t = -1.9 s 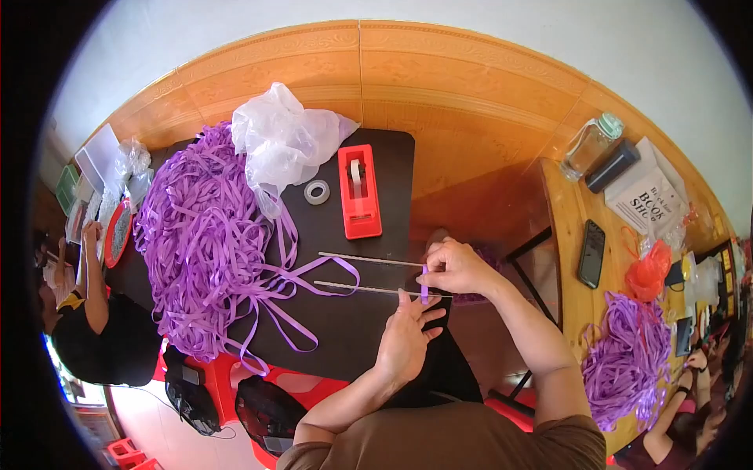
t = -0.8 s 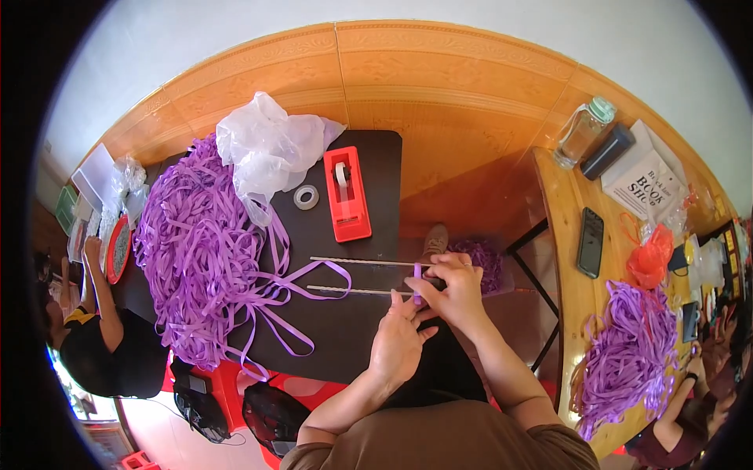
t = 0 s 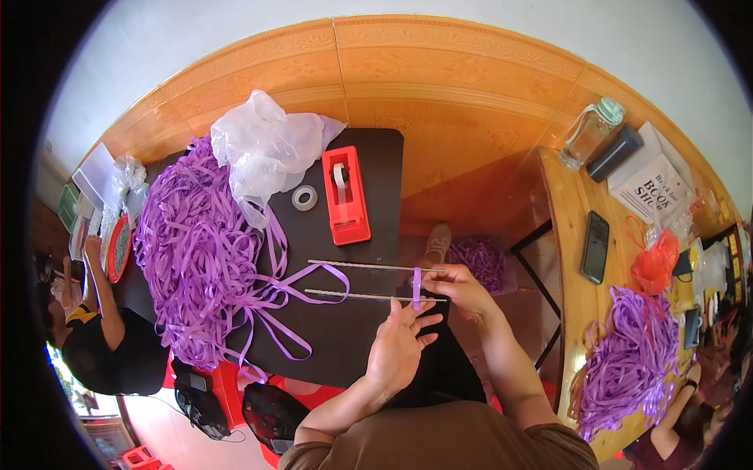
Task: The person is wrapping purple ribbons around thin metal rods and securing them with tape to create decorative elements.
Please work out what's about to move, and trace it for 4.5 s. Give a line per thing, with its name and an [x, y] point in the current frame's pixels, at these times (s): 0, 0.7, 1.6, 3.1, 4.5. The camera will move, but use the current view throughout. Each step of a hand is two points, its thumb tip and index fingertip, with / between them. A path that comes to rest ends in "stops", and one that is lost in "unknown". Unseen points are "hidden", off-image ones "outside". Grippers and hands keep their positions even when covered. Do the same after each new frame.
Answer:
left hand: [389, 303]/[429, 302] [391, 303]/[430, 300] [393, 301]/[429, 297] [389, 299]/[429, 299] [342, 329]/[350, 317]
right hand: [426, 285]/[418, 283] [418, 278]/[409, 262] [418, 283]/[422, 247] [431, 282]/[412, 263] [493, 259]/[497, 249]

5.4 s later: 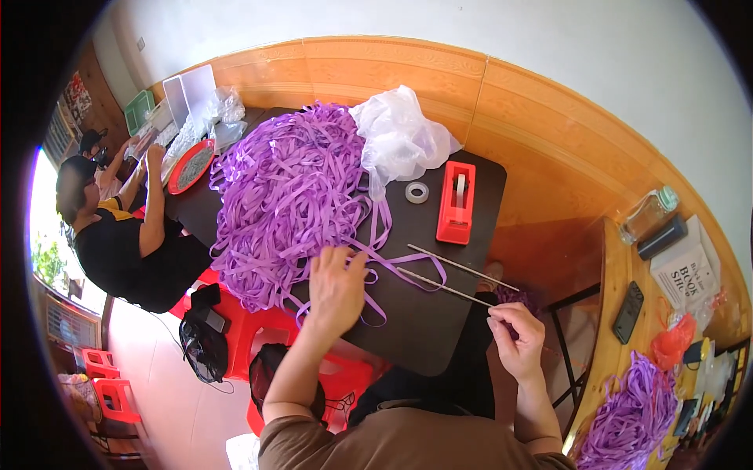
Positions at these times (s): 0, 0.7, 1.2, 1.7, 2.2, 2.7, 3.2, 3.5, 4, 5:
purple ribbon loop: hidden hidden [533, 304] [522, 299] [512, 346] [506, 356] [511, 308] [497, 295] [484, 298] [467, 344]
left hand: [366, 275]/[366, 258] [369, 259]/[368, 254] [542, 304]/[551, 293] [508, 239]/[512, 227] [500, 352]/[507, 345] [490, 368]/[495, 356] [499, 328]/[510, 325] [487, 315]/[496, 310] [478, 311]/[488, 310] [441, 394]/[455, 396]
right hand: [493, 321]/[496, 315] [493, 328]/[496, 320] [518, 334]/[535, 271] [576, 338]/[577, 318] [516, 363]/[531, 338] [520, 352]/[524, 342] [525, 293]/[524, 282] [512, 281]/[509, 271] [485, 292]/[485, 283] [447, 381]/[440, 380]

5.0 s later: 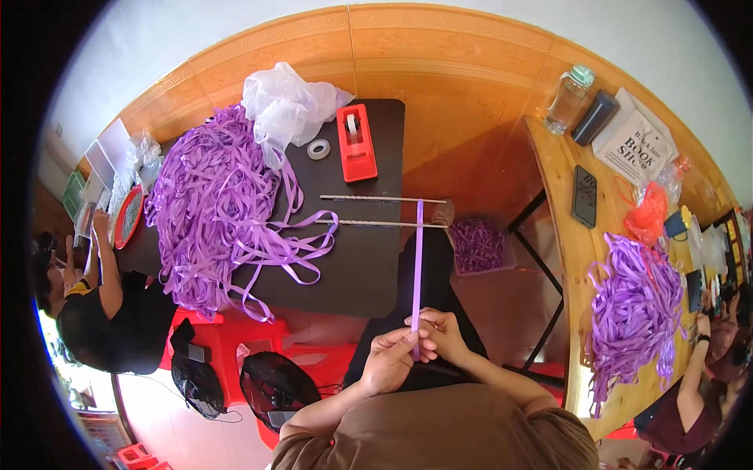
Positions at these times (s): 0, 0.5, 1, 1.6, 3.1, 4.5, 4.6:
purple ribbon loop: [418, 276] [409, 268] [410, 266] [410, 270] [436, 263] [448, 322] [450, 320]
left hand: [408, 335]/[424, 333] [377, 336]/[392, 327] [396, 333]/[398, 311] [397, 350]/[397, 326] [442, 266]/[441, 257] [437, 320]/[448, 319] [439, 319]/[449, 319]
right hand: [416, 323]/[409, 324] [413, 319]/[410, 328] [412, 322]/[407, 330] [413, 326]/[412, 333] [447, 339]/[448, 336] [454, 322]/[450, 314] [454, 323]/[448, 315]

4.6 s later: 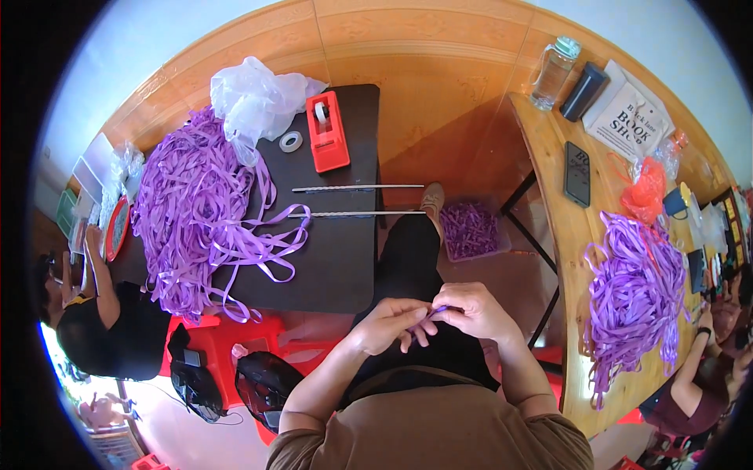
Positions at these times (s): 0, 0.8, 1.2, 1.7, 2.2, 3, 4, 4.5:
purple ribbon loop: [435, 313] [427, 322] [410, 308] [439, 305] [438, 308] [405, 281] [415, 270] [429, 292]
left hand: [423, 311]/[436, 311] [423, 322]/[430, 332] [421, 330]/[422, 323] [426, 309]/[428, 305] [429, 320]/[444, 319] [375, 292]/[390, 270] [384, 244]/[392, 222] [429, 298]/[439, 284]
right hand: [439, 315]/[433, 307] [438, 321]/[431, 316] [438, 318]/[431, 318] [438, 311]/[434, 303] [445, 299]/[435, 287] [424, 291]/[421, 290] [448, 321]/[446, 320] [432, 273]/[432, 259]

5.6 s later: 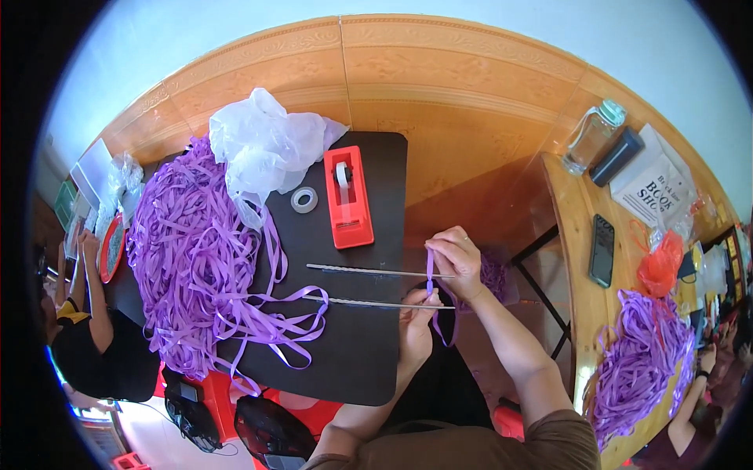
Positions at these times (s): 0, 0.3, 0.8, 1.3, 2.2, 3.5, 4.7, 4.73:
purple ribbon loop: [434, 294] [429, 297] [423, 320] [416, 338] [414, 346] [420, 330] [421, 340] [421, 341]
left hand: [434, 304]/[436, 294] [424, 303]/[425, 292] [429, 380]/[431, 376] [414, 390]/[418, 389] [407, 403]/[410, 399] [418, 349]/[427, 342] [421, 366]/[436, 366] [422, 369]/[437, 369]
right hand: [433, 249]/[430, 246] [412, 267]/[413, 262] [413, 339]/[414, 336] [411, 381]/[413, 380] [410, 415]/[411, 415] [450, 371]/[444, 364] [422, 345]/[419, 327] [422, 345]/[419, 329]

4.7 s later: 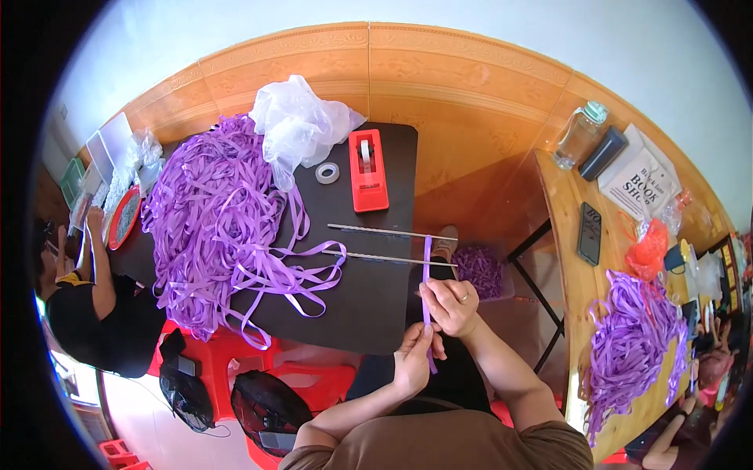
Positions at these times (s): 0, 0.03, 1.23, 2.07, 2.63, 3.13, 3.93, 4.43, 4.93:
purple ribbon loop: [426, 302] [426, 302] [433, 223] [428, 250] [426, 261] [426, 264] [423, 284] stops
left hand: [424, 328]/[439, 330] [426, 330]/[440, 332] [436, 305]/[442, 299] [424, 258]/[428, 252] [429, 283]/[437, 281] [430, 284]/[437, 281] [422, 320]/[431, 319] [418, 322]/[430, 328] [416, 338]/[429, 343]
right hand: [426, 306]/[424, 287] [427, 306]/[425, 288] [436, 199]/[434, 200] [418, 252]/[418, 259] [445, 299]/[448, 283] [435, 314]/[439, 301] [423, 355]/[420, 340] [443, 316]/[439, 303] [425, 311]/[422, 306]

